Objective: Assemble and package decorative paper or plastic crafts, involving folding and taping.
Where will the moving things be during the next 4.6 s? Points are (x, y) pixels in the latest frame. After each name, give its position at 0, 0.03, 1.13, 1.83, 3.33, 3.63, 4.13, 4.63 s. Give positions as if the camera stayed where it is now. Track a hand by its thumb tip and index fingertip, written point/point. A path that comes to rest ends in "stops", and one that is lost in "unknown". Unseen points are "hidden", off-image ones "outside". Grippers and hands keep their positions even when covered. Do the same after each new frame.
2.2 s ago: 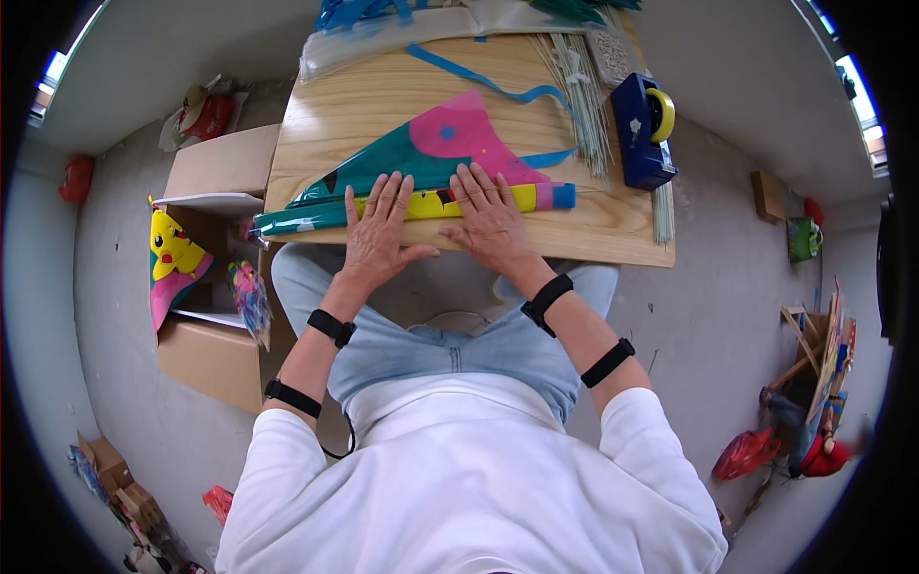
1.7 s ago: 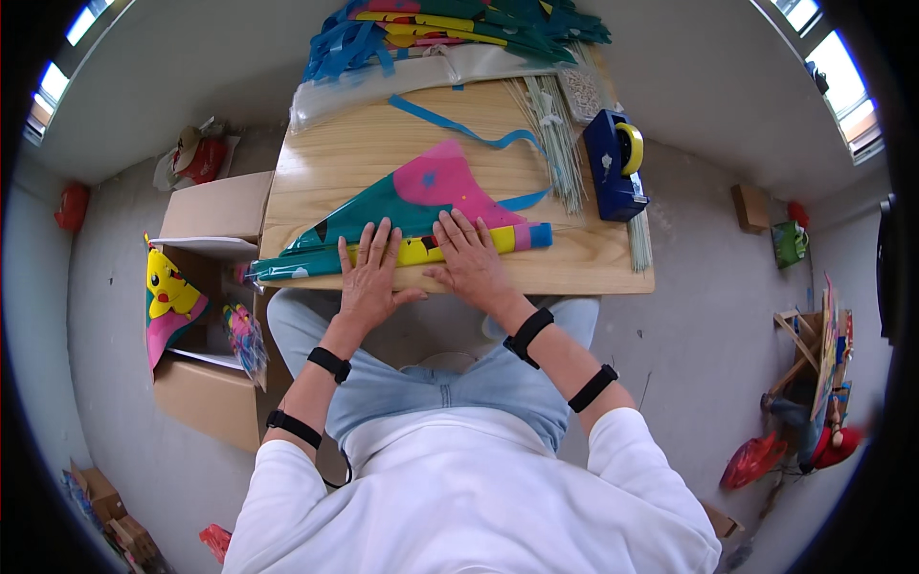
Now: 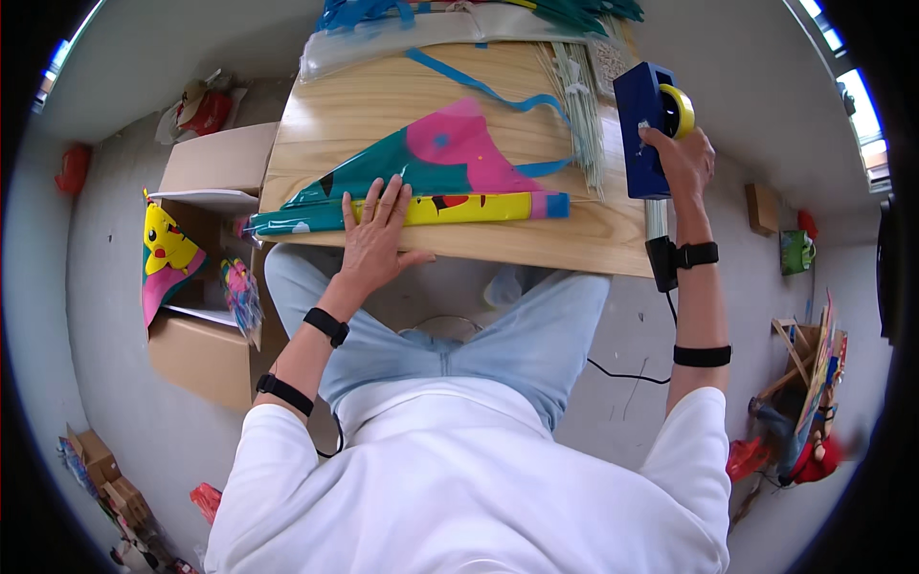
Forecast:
blue tape dispenser: (649, 129) (643, 128) (436, 163) (444, 167) stops
left hand: (430, 259)/(406, 187) (431, 259)/(407, 186) (438, 256)/(408, 186) (272, 264)/(260, 247) (321, 183)/(321, 186) (330, 186)/(335, 183) (338, 177)/(343, 170) (333, 167)/(332, 167)
right hand: (641, 135)/(670, 143) (636, 135)/(666, 142) (425, 174)/(477, 153) (402, 273)/(410, 277) (436, 116)/(391, 78) (420, 117)/(392, 78) (401, 117)/(397, 79) (406, 117)/(404, 79)

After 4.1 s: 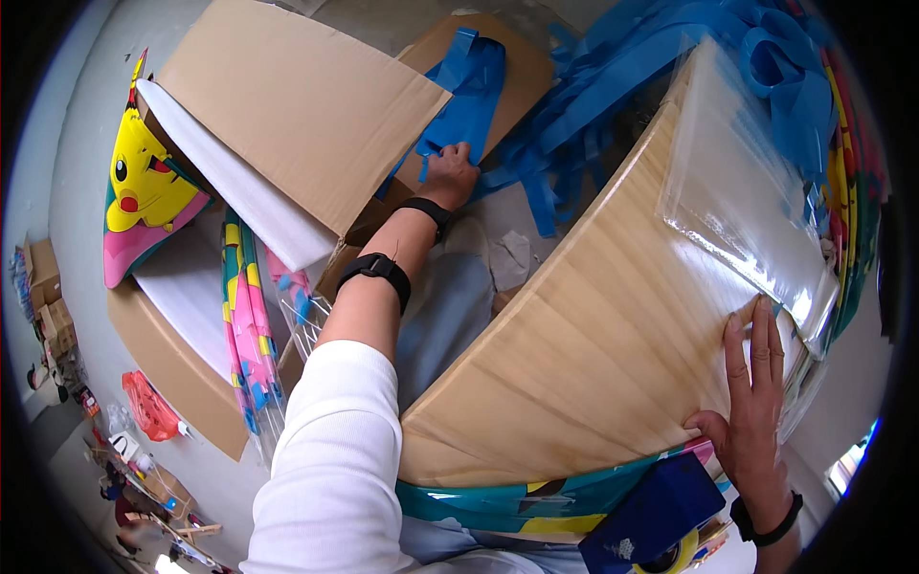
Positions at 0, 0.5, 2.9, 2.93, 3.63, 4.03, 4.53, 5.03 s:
blue plastic ribbon: hidden hidden (492, 107) (493, 101) (497, 15) outside hidden hidden
left hand: (463, 183)/(475, 172) (464, 163)/(463, 160) (495, 102)/(487, 94) (499, 100)/(494, 95) (509, 2)/outside outside unknown
right hand: (685, 421)/(731, 320) (688, 418)/(733, 325) (697, 406)/(732, 314) (697, 406)/(732, 314) (690, 400)/(727, 312) (686, 396)/(728, 307) (683, 380)/(725, 292) unknown

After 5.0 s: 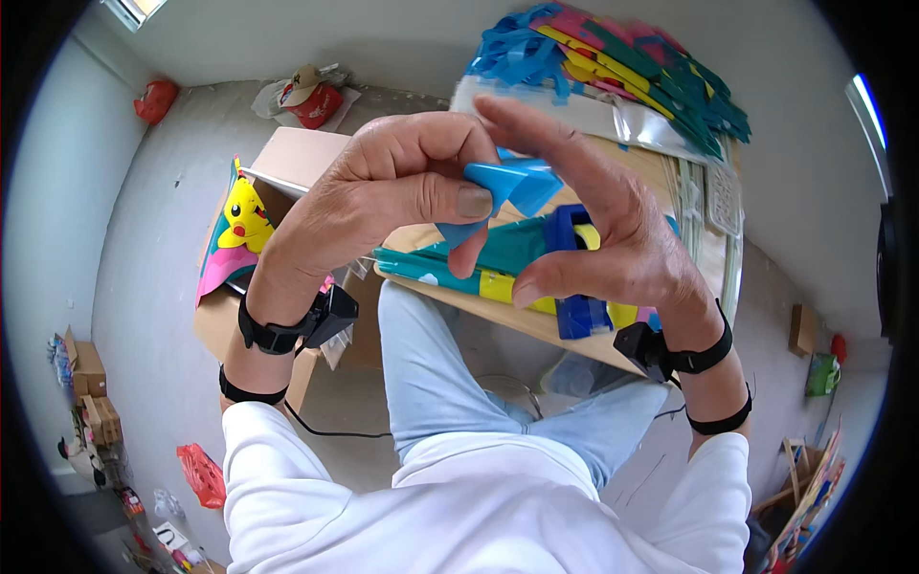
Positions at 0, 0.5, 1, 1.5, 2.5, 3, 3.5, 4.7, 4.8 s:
blue plastic ribbon: (514, 184) (666, 439) (645, 414) (651, 386) (655, 384) (692, 376) (677, 326) (679, 320) (682, 317)
left hand: (485, 204)/(483, 194) (599, 419)/(596, 414) (617, 418)/(617, 410) (627, 375)/(619, 375) (650, 372)/(642, 375) (628, 378)/(622, 370) (639, 365)/(650, 324) (641, 341)/(640, 293) (642, 341)/(639, 292)
right hand: (525, 286)/(489, 114) (683, 483)/(680, 467) (657, 419)/(647, 391) (648, 376)/(644, 382) (672, 387)/(661, 365) (678, 332)/(675, 336) (644, 275)/(643, 276) (645, 274)/(651, 272) (651, 276)/(659, 275)

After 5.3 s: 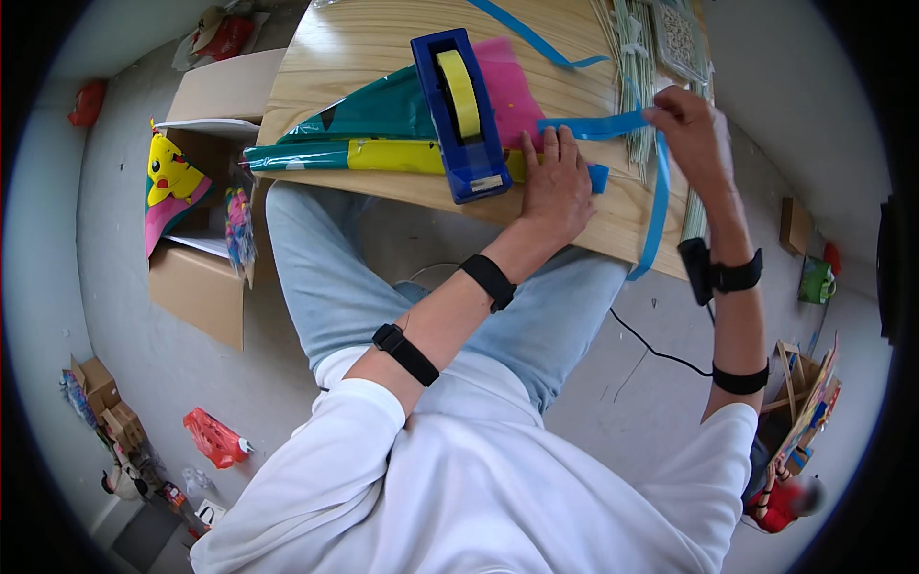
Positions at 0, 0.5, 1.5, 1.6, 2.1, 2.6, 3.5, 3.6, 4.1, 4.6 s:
blue plastic ribbon: (659, 136) hidden hidden hidden hidden (659, 109) stops
piece of clear tape: hidden hidden (504, 158) (498, 157) (505, 157) (462, 185) (465, 186) (467, 186) (468, 179) (595, 129)
right hand: (648, 110)/(657, 103) (494, 163)/(503, 155) (505, 170)/(512, 163) (502, 172)/(511, 162) (512, 169)/(514, 165) (481, 189)/(476, 187) (454, 193)/(459, 203) (459, 193)/(463, 202) (455, 213)/(466, 209) (605, 140)/(609, 137)

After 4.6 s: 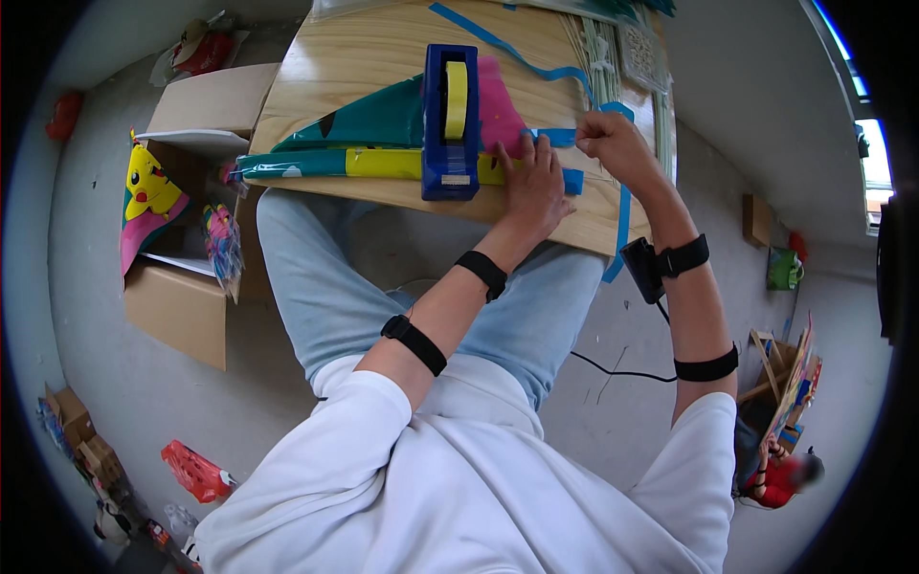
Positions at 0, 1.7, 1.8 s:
right hand: (581, 145)/(583, 143) (525, 133)/(520, 125) (526, 133)/(520, 125)

